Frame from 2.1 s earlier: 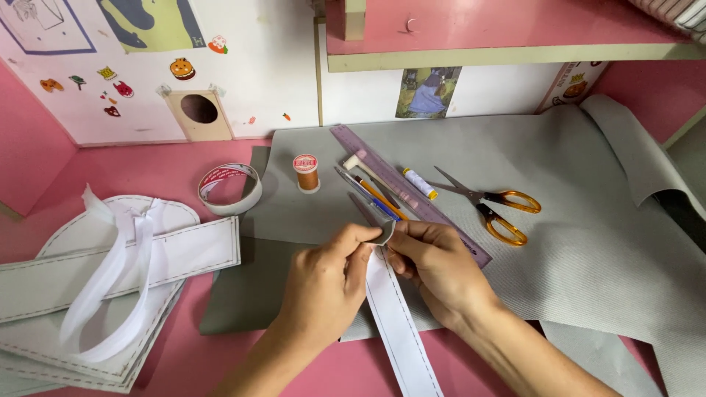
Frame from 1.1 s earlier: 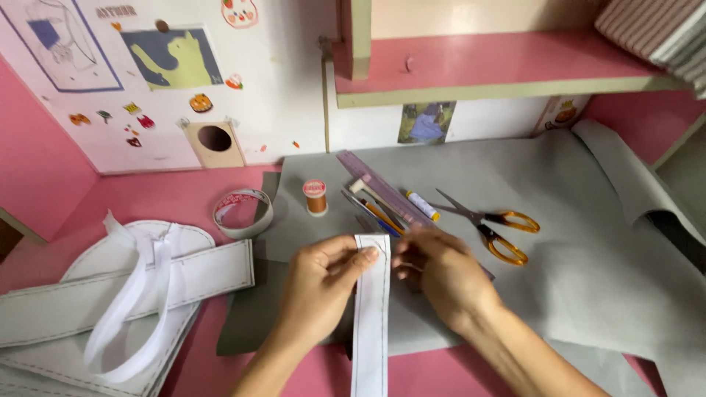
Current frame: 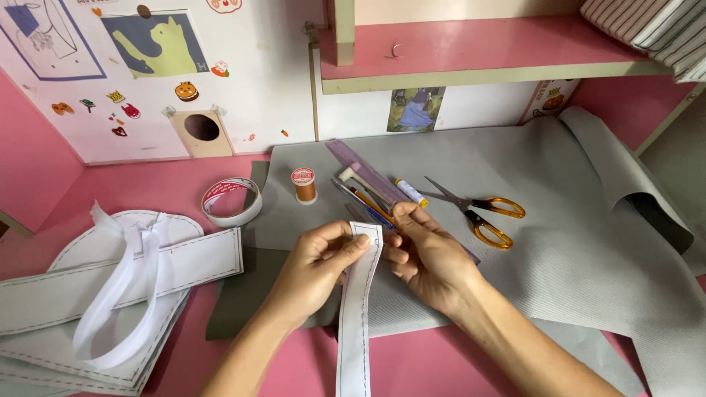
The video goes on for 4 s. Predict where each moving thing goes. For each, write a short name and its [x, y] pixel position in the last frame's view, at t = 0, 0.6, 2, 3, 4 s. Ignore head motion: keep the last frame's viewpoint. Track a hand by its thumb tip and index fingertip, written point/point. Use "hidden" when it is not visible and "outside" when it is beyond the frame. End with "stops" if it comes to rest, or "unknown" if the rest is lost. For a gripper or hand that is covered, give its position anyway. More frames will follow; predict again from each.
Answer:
white and gray fabric strip with dashed lines: [354, 309] [357, 308] [355, 316] [319, 310] [317, 311]
sewing needle with thread: [393, 212] [394, 208] [368, 239] [355, 251] [356, 250]
left hand: [369, 239]/[371, 249] [362, 231]/[369, 231] [351, 236]/[353, 237] [358, 252]/[360, 266] [353, 236]/[357, 257]
right hand: [397, 206]/[395, 212] [401, 211]/[390, 201] [373, 241]/[364, 250] [362, 252]/[366, 266] [363, 251]/[354, 257]

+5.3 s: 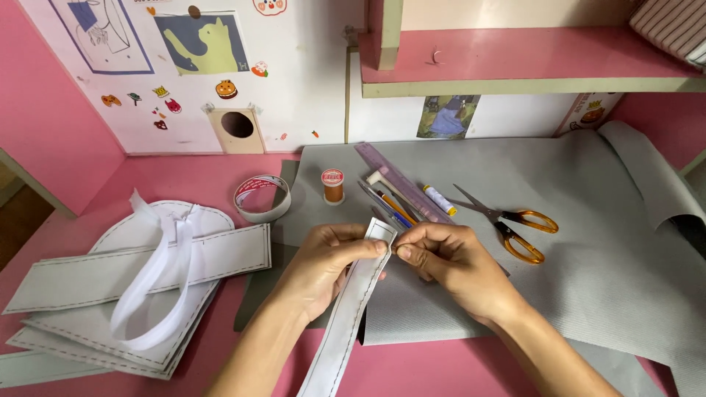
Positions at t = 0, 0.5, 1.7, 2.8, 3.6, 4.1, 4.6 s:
white and gray fabric strip with dashed lines: [347, 309] [348, 313] [361, 302] [367, 304] [378, 310] [397, 321] [381, 306]
sewing needle with thread: [394, 248] [395, 259] [394, 241] [389, 235] hidden hidden [399, 230]
left hand: [388, 249]/[387, 240] [392, 261]/[394, 260] [383, 244]/[389, 242] [386, 246]/[373, 256] [388, 245]/[383, 253] [375, 249]/[376, 254] [373, 237]/[371, 241]
right hand: [399, 253]/[393, 255] [394, 262]/[387, 264] [400, 246]/[396, 228] [393, 244]/[394, 237] [394, 244]/[395, 246] [397, 239]/[394, 247] [409, 236]/[401, 237]

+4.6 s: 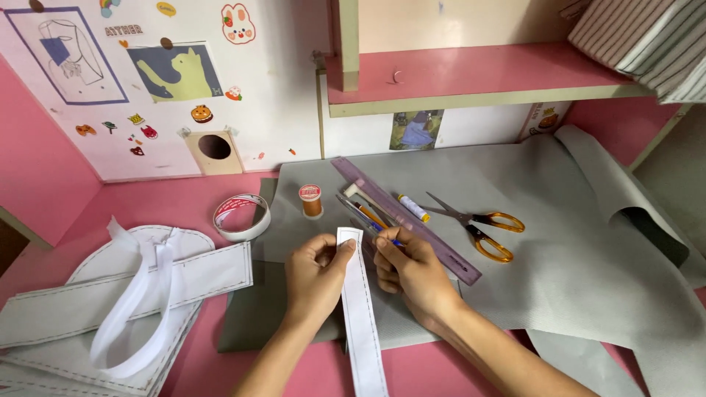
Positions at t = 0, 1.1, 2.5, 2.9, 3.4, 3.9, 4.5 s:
white and gray fabric strip with dashed lines: [360, 313] [357, 316] [359, 315] [349, 326] [348, 322] [326, 329] [350, 320]
sewing needle with thread: [372, 238] [364, 248] [365, 247] [377, 250] [374, 244] [384, 236] [395, 227]
left hand: [349, 247]/[347, 251] [350, 246]/[350, 253] [358, 242]/[348, 260] [363, 256]/[368, 258] [362, 249]/[368, 247] [361, 264]/[350, 268] [373, 255]/[363, 264]
right hand: [381, 243]/[374, 245] [367, 249]/[361, 256] [369, 247]/[376, 260] [376, 252]/[388, 262] [372, 246]/[369, 253] [369, 257]/[366, 261] [399, 222]/[394, 223]

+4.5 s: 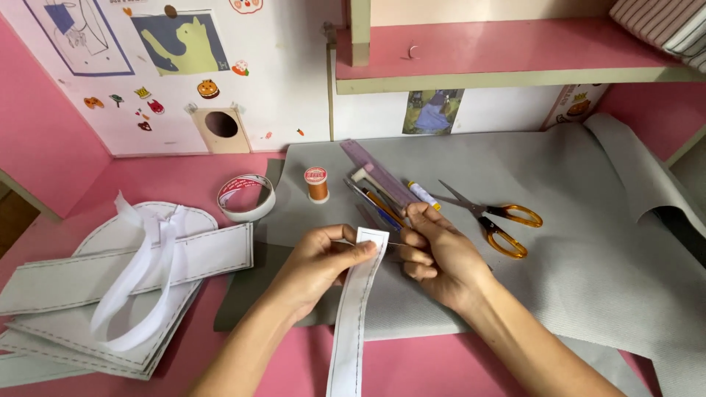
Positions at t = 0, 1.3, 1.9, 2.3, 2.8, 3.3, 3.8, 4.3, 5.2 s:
white and gray fabric strip with dashed lines: [352, 311] [340, 312] [340, 310] [341, 314] [333, 311] [332, 308] [325, 315] [329, 312] [333, 315]
sewing needle with thread: [405, 216] [372, 241] [375, 239] [375, 242] [373, 240] [362, 253] [362, 254] [364, 251] [380, 245]
left hand: [379, 245]/[369, 253] [360, 229]/[358, 236] [354, 233]/[354, 236] [363, 235]/[365, 237] [361, 229]/[361, 234] [363, 235]/[359, 262] [364, 245]/[358, 264] [365, 233]/[365, 256] [374, 240]/[369, 251]
right hand: [410, 211]/[404, 212] [375, 241]/[364, 245] [379, 241]/[366, 244] [380, 242]/[367, 244] [377, 242]/[368, 248] [370, 255]/[364, 262] [372, 259]/[363, 263] [372, 255]/[360, 256] [384, 248]/[377, 251]

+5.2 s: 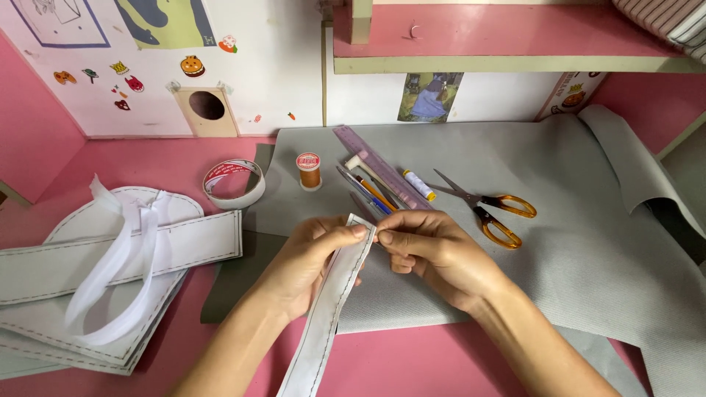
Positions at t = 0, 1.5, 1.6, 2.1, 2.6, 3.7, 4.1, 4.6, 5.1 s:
white and gray fabric strip with dashed lines: [327, 305] [334, 309] [334, 309] [337, 311] [333, 298] [327, 305] [336, 293] [328, 323] [328, 323]
sewing needle with thread: [376, 234] [380, 227] [378, 226] [367, 229] hidden [369, 223] [391, 195] [384, 202] [375, 211]
left hand: [370, 229]/[365, 240] [379, 229]/[371, 230] [378, 225]/[371, 224] [367, 225]/[358, 230] [353, 222]/[349, 229] [346, 226]/[345, 241] [359, 220]/[359, 227] [362, 227]/[365, 215] [374, 236]/[369, 239]
right hand: [381, 237]/[373, 240] [379, 232]/[389, 226] [377, 230]/[385, 219] [369, 236]/[367, 239] [356, 243]/[366, 215] [380, 225]/[375, 226] [398, 199]/[386, 194] [388, 211]/[381, 205] [380, 215]/[375, 218]

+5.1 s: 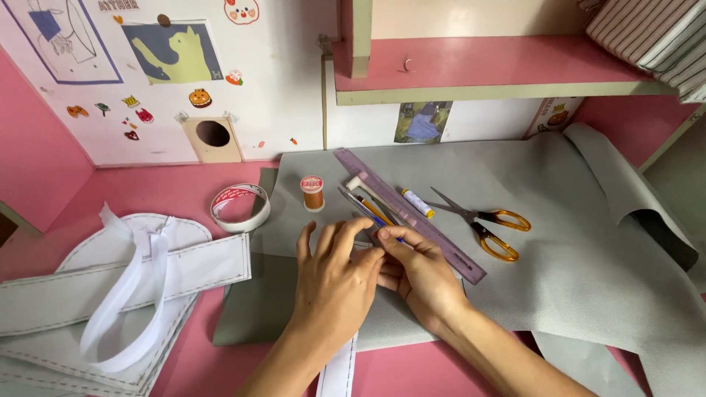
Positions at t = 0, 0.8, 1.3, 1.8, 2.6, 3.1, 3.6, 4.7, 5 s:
white and gray fabric strip with dashed lines: [343, 347] [349, 322] [358, 316] [348, 308] [355, 312] [354, 311] [355, 314] [353, 315] [349, 318]
sewing needle with thread: [378, 230] [395, 224] [395, 221] [380, 241] [370, 249] [370, 246] [368, 248] [371, 243] [371, 251]
left hand: [379, 255]/[374, 258] [377, 249]/[382, 244] [378, 258]/[386, 256] [357, 239]/[363, 243] [358, 238]/[359, 237] [360, 236]/[361, 230] [359, 238]/[364, 234] [364, 240]/[367, 237] [363, 243]/[368, 239]
right hand: [383, 234]/[378, 237] [401, 226]/[398, 232] [400, 224]/[394, 229] [387, 249]/[383, 230] [373, 254]/[370, 258] [374, 252]/[363, 252] [374, 256]/[363, 253] [375, 250]/[368, 248] [374, 262]/[369, 253]

